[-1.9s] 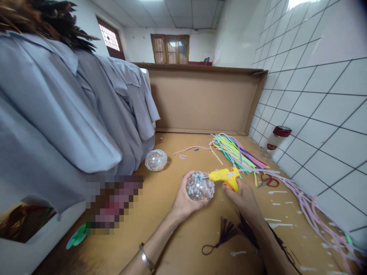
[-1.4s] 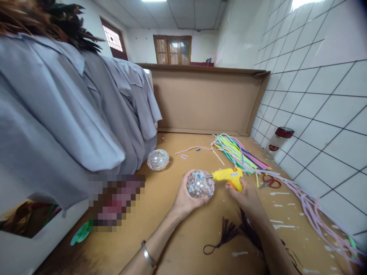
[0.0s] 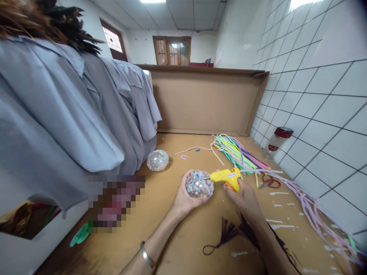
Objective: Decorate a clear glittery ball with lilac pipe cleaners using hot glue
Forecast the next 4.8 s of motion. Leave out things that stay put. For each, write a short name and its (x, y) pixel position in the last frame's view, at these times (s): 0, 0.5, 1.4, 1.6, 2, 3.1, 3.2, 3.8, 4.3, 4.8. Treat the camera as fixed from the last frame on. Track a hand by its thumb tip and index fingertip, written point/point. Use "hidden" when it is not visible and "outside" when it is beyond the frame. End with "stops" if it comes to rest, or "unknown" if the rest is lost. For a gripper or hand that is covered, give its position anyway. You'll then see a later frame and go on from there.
left hand: (206, 199)/(193, 172) (207, 199)/(193, 172) (210, 203)/(197, 174) (208, 201)/(195, 173) (209, 202)/(196, 173) (208, 201)/(195, 173) (208, 201)/(194, 173) (206, 197)/(192, 173) (203, 192)/(189, 173) (203, 193)/(189, 172)
right hand: (225, 185)/(232, 189) (225, 186)/(230, 190) (225, 184)/(231, 188) (224, 185)/(231, 189) (225, 184)/(231, 188) (227, 184)/(230, 187) (226, 184)/(230, 187) (224, 187)/(226, 187) (229, 182)/(235, 181) (228, 187)/(234, 185)

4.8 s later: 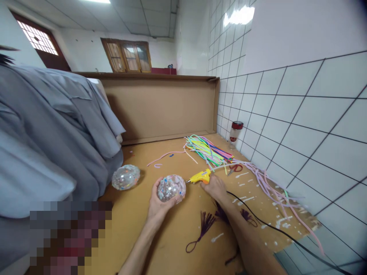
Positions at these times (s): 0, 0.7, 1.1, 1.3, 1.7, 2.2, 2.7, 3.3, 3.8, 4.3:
clear glittery ball: (171, 189) (173, 190) (172, 190) (173, 190) (174, 190) (175, 191) (176, 191) (180, 194) (178, 194) (177, 193)
lilac pipe cleaners: hidden hidden hidden hidden hidden hidden hidden hidden (208, 139) (206, 218)
left hand: (178, 194)/(163, 179) (180, 196)/(164, 180) (179, 196)/(164, 180) (179, 197)/(164, 180) (180, 198)/(165, 178) (181, 200)/(168, 179) (182, 200)/(169, 179) (184, 203)/(174, 181) (183, 204)/(173, 182) (182, 204)/(171, 181)
right hand: (202, 182)/(208, 178) (202, 184)/(209, 179) (201, 184)/(210, 181) (201, 179)/(208, 178) (211, 152)/(214, 153) (210, 151)/(210, 150) (205, 155)/(207, 154) (211, 153)/(213, 152) (194, 138)/(197, 141) (187, 186)/(184, 189)

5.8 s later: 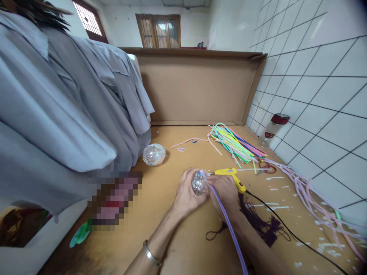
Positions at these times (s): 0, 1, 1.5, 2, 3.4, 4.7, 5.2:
lilac pipe cleaners: (229, 225) (227, 225) (230, 226) (223, 224) (199, 225) (206, 226) (194, 227)
left hand: (204, 193)/(200, 173) (205, 193)/(206, 175) (204, 193)/(206, 175) (204, 191)/(204, 174) (204, 199)/(199, 172) (204, 200)/(203, 174) (206, 201)/(196, 168)
right hand: (211, 183)/(205, 184) (211, 183)/(206, 184) (211, 182)/(206, 183) (212, 183)/(205, 182) (204, 194)/(204, 171) (197, 190)/(200, 171) (198, 196)/(196, 172)

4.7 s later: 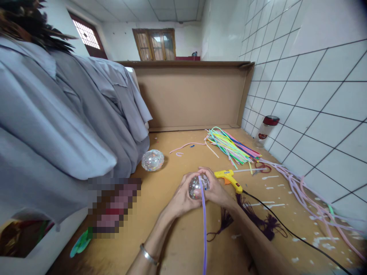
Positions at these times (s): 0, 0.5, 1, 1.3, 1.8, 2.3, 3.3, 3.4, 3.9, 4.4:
clear glittery ball: (199, 186) (197, 184) (187, 155) (184, 154) (189, 157) (195, 159) (195, 163) (195, 164) (203, 175) (199, 187)
lilac pipe cleaners: (205, 226) (193, 228) (146, 194) (177, 222) (182, 215) (186, 208) (183, 223) (195, 224) (226, 224) (206, 226)
left hand: (202, 201)/(200, 176) (204, 202)/(193, 171) (202, 191)/(207, 189) (210, 196)/(215, 186) (217, 195)/(224, 188) (225, 204)/(233, 200) (227, 214)/(238, 209) (229, 215)/(240, 211) (196, 208)/(180, 175) (201, 202)/(199, 172)
right hand: (195, 192)/(197, 173) (196, 198)/(193, 175) (180, 161)/(191, 140) (176, 155)/(191, 139) unknown

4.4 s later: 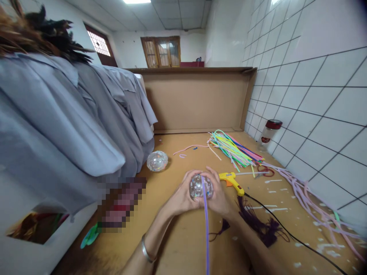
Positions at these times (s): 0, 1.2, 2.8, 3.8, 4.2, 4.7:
clear glittery ball: (201, 187) (200, 189) (193, 182) (195, 186) stops
yellow hot glue gun: (231, 180) (231, 180) (225, 177) (220, 166) (217, 168) (215, 169)
lilac pipe cleaners: (207, 225) (209, 228) (159, 216) (186, 220) (153, 194) (160, 219)
left hand: (203, 202)/(201, 174) (202, 206)/(202, 178) (197, 188)/(192, 172) (201, 196)/(193, 174) (202, 199)/(196, 177) (203, 199)/(196, 176)
right hand: (196, 199)/(200, 177) (196, 200)/(204, 168) (226, 169)/(229, 168) (224, 173)/(228, 171) (220, 175)/(224, 173) (218, 176)/(222, 174)

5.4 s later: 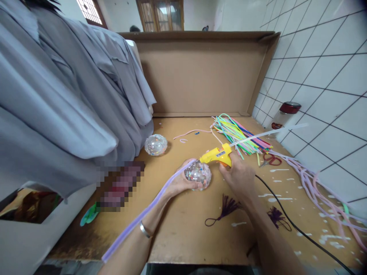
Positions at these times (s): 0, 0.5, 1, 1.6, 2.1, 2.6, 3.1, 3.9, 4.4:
clear glittery ball: (198, 175) (198, 175) (198, 175) (199, 169) (203, 161) (202, 163) stops
yellow hot glue gun: (218, 156) (218, 155) (218, 155) (215, 147) (219, 139) (220, 144) stops
lilac pipe cleaners: (152, 205) (163, 212) (173, 213) (165, 200) (174, 187) (180, 189) (182, 191) (184, 194) (181, 192)
left hand: (204, 187)/(198, 162) (204, 187)/(197, 162) (203, 188)/(197, 162) (204, 179)/(199, 156) (207, 170)/(202, 149) (207, 173)/(203, 151) stops
right hand: (222, 163)/(226, 161) (222, 164)/(226, 161) (223, 164)/(226, 161) (221, 154)/(224, 150) (225, 147)/(226, 144) (225, 150)/(227, 149) (226, 151)/(228, 148) stops

